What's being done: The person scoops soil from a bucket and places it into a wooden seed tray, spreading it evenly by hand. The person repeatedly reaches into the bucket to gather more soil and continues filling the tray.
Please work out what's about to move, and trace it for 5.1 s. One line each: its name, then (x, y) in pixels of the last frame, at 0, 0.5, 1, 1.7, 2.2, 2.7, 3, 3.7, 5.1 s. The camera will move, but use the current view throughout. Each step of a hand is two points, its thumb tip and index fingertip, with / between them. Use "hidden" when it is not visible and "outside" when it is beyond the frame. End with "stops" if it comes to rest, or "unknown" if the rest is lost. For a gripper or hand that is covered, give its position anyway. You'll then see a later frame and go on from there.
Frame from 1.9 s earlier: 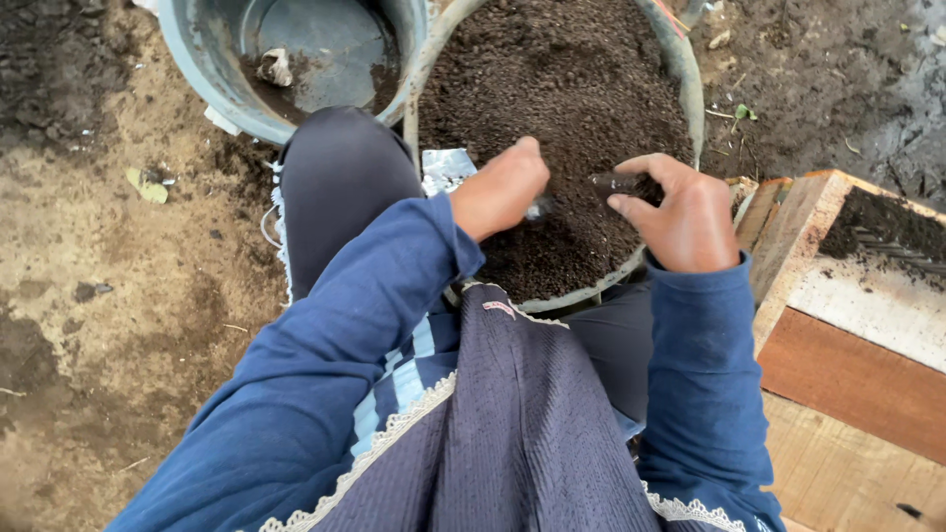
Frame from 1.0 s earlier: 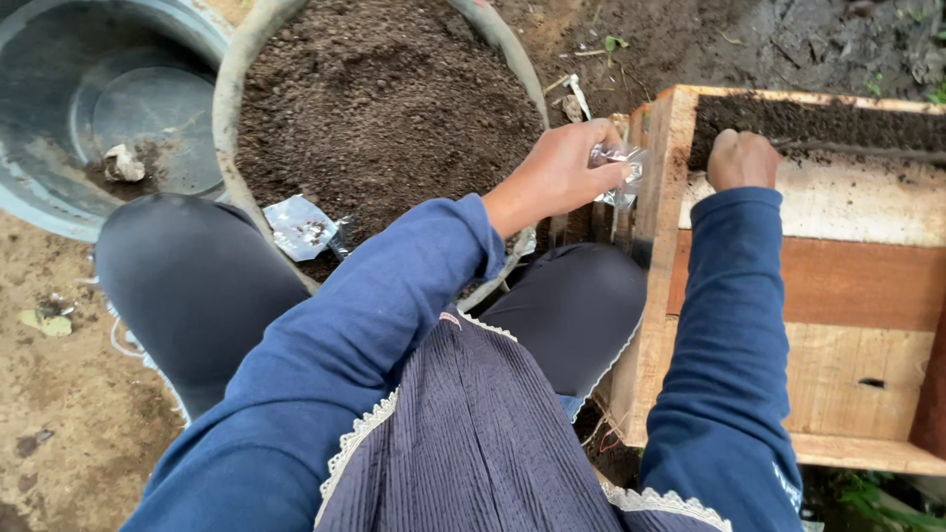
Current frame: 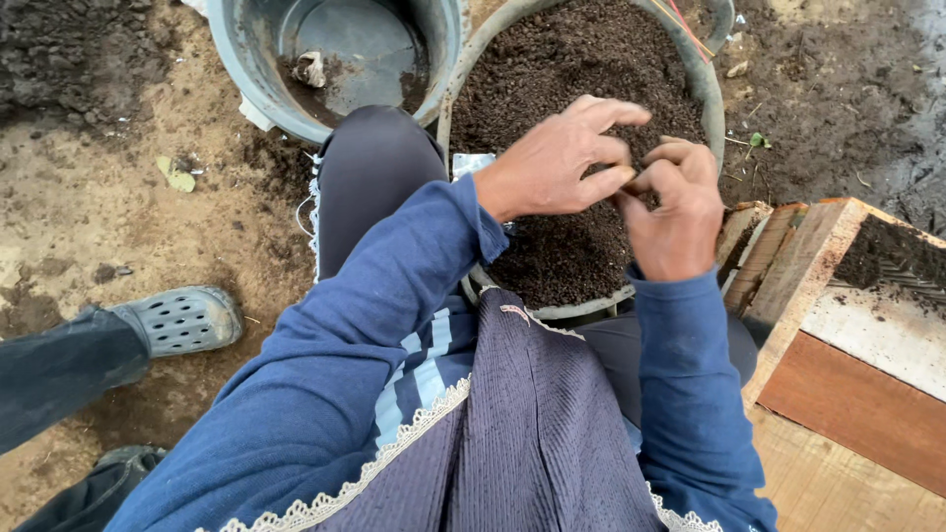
small clear plastic seedling bag: (627, 177) (569, 161) (600, 174) (591, 179) (591, 189) (631, 206) (820, 257) hidden hidden
left hand: (620, 169)/(615, 176) (550, 151)/(555, 164) (596, 173)/(588, 183) (587, 202)/(588, 180) (608, 217)/(610, 173) (632, 226)/(645, 197) (733, 245)/(767, 232) (673, 167)/(672, 163) (577, 182)/(571, 175)
right hand: (613, 178)/(629, 188) (557, 169)/(570, 147) (680, 107)/(660, 116) (609, 201)/(612, 160) (694, 117)/(666, 136) (622, 227)/(640, 171) (789, 262)/(822, 237) (868, 258)/(870, 265) (581, 176)/(594, 169)

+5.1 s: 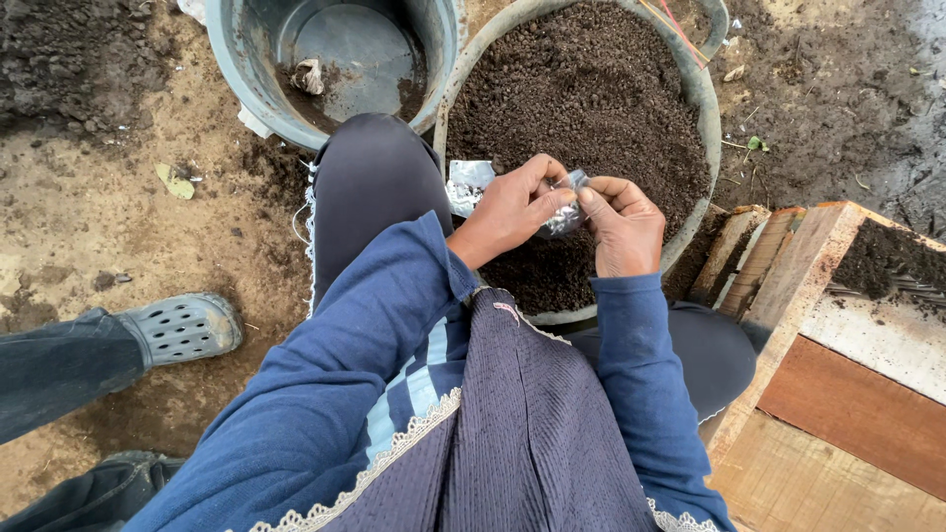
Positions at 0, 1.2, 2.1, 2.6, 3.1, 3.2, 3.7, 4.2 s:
small clear plastic seedling bag: (563, 204) (589, 199) (601, 194) (585, 187) (571, 178) (568, 176) (572, 184) (575, 188)
left hand: (572, 193)/(567, 186) (577, 182)/(572, 197) (583, 176)/(605, 159) (588, 204)/(582, 193) (591, 199)/(584, 191) (588, 204)/(577, 195) (590, 206)/(590, 177) (594, 217)/(593, 182)
right hand: (576, 186)/(589, 180) (621, 142)/(624, 135) (627, 207)/(617, 190) (622, 197)/(606, 141) (576, 183)/(573, 177) (592, 181)/(592, 159) (631, 165)/(628, 164) (640, 106)/(626, 152)

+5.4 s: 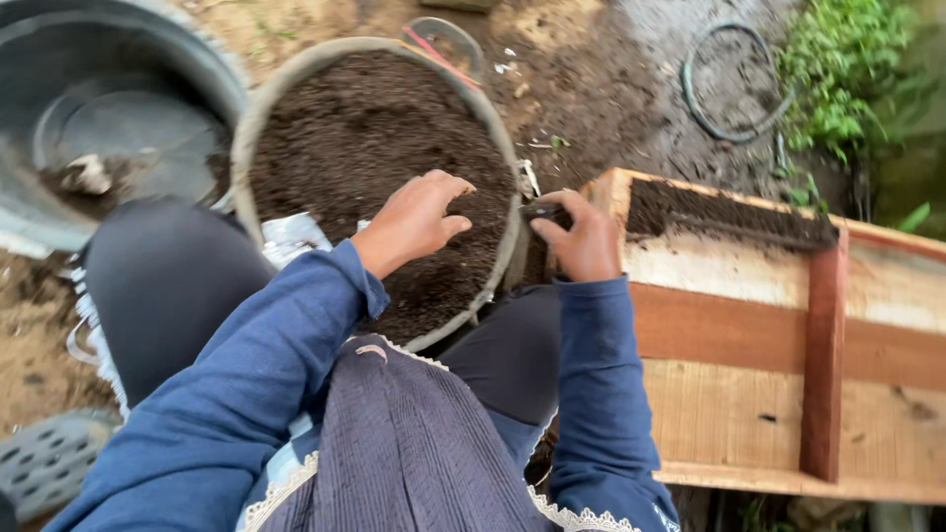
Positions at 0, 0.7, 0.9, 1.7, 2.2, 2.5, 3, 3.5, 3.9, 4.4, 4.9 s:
small clear plastic seedling bag: (544, 214) (653, 238) hidden hidden hidden hidden hidden hidden hidden hidden hidden
small clear plastic seedling bag: (383, 251) (383, 251) (383, 251) (366, 225) (379, 233) (383, 217) (373, 237) (343, 228) (366, 230) (382, 221) (374, 217)
left hand: (466, 227)/(471, 195) (632, 258)/(649, 240) (559, 200)/(569, 194) (370, 223)/(357, 208) (384, 218)/(379, 197) (389, 215)/(376, 189) (371, 204)/(373, 216) (335, 214)/(338, 228) (358, 219)/(355, 232) (381, 223)/(382, 233) (386, 236)/(385, 211)
right hand: (533, 227)/(542, 200) (667, 221)/(667, 226) (666, 216)/(665, 226) (422, 206)/(428, 187) (395, 220)/(403, 205) (398, 213)/(410, 197) (384, 216)/(388, 210) (347, 217)/(357, 194) (390, 200)/(390, 186) (410, 162)/(395, 172) (415, 231)/(396, 198)

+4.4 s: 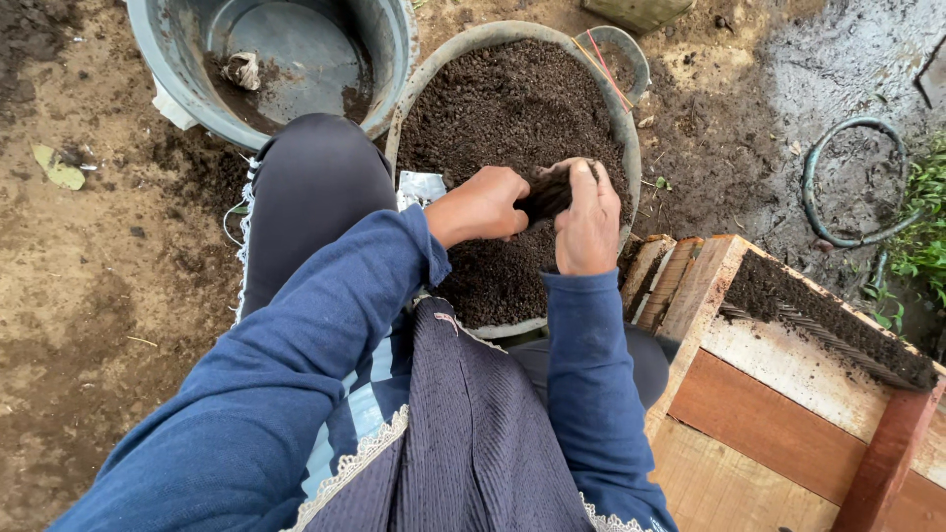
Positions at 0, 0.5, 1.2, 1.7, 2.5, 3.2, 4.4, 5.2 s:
small clear plastic seedling bag: (526, 208) (518, 202) (534, 222) (601, 260) hidden hidden hidden hidden
bundle of plastic bags with red band: (420, 189) (420, 189) (420, 189) (420, 189) (420, 189) (431, 207) (420, 192) (420, 192)
left hand: (518, 208)/(514, 218) (517, 222)/(521, 198) (542, 248)/(547, 211) (594, 258)/(603, 238) (686, 284)/(703, 269) (426, 177)/(424, 171) (520, 161)/(521, 185) (525, 180)/(519, 187)
right hand: (579, 164)/(559, 168) (543, 227)/(540, 190) (606, 162)/(591, 197) (607, 266)/(623, 238) (751, 305)/(748, 311) (507, 244)/(503, 184) (525, 195)/(515, 215) (528, 197)/(539, 181)

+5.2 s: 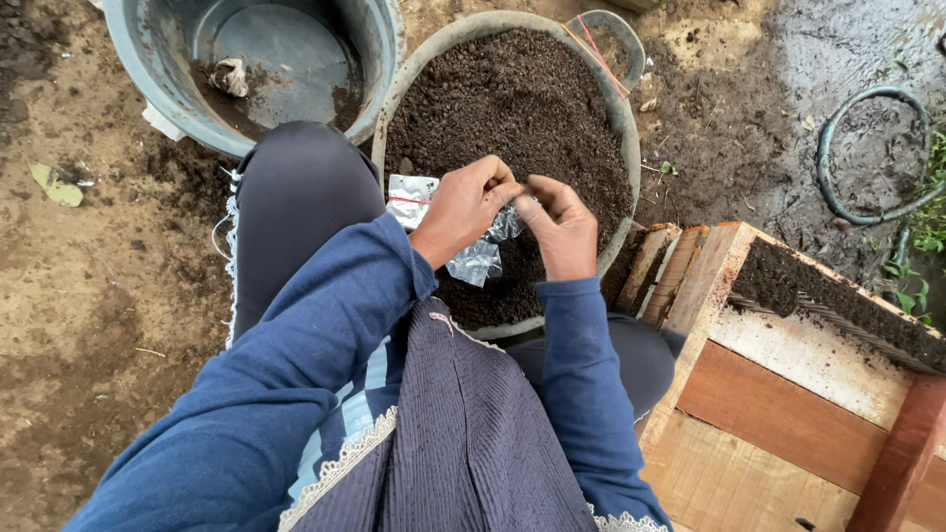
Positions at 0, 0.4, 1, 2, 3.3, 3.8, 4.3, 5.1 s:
small clear plastic seedling bag: (507, 219) (502, 224) (506, 220) (542, 218) (607, 256) (804, 318) hidden hidden
small clear plastic seedling bag: (475, 262) (475, 262) (475, 262) (475, 262) (475, 262) (475, 262) (481, 243) (491, 212)
left hand: (517, 180)/(510, 187) (515, 191)/(508, 189) (497, 198)/(499, 214) (532, 209)/(552, 200) (593, 268)/(597, 244) (727, 313)/(746, 302) (584, 215)/(584, 207) (487, 200)/(478, 205)
right hand: (521, 196)/(532, 178) (506, 213)/(516, 210) (514, 199)/(539, 168) (550, 237)/(546, 222) (603, 267)/(615, 234) (794, 315)/(813, 310) (783, 289)/(795, 290) (545, 196)/(547, 192)

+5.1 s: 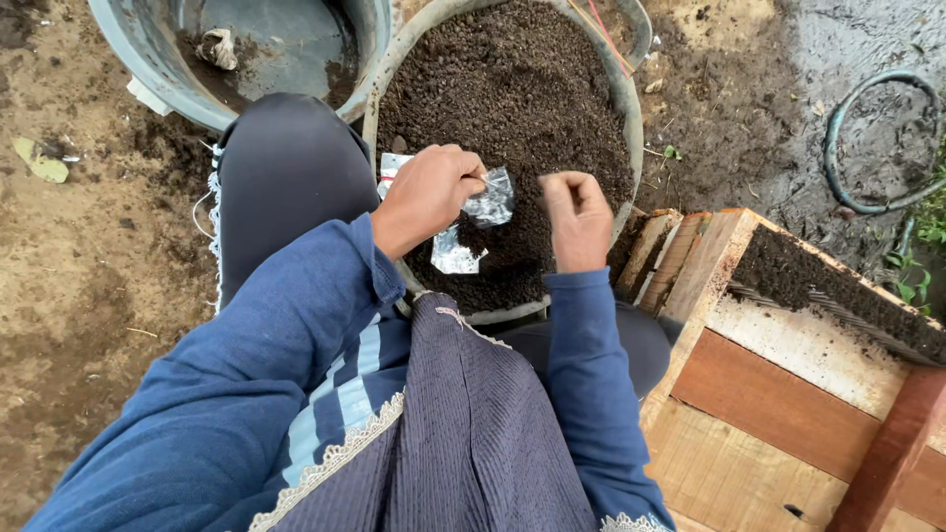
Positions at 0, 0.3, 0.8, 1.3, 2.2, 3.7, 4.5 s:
small clear plastic seedling bag: (489, 197) (509, 199) (487, 220) (476, 195) (528, 187) (534, 201) (830, 312)
left hand: (485, 184)/(476, 189) (504, 197)/(495, 186) (494, 191)/(486, 193) (463, 178)/(458, 190) (525, 186)/(511, 197) (547, 227)/(551, 200) (720, 279)/(733, 269)
right hand: (545, 181)/(547, 177) (522, 186)/(523, 181) (503, 201)/(505, 195) (500, 151)/(512, 141) (588, 136)/(564, 142) (590, 151)/(574, 187) (823, 307)/(848, 296)

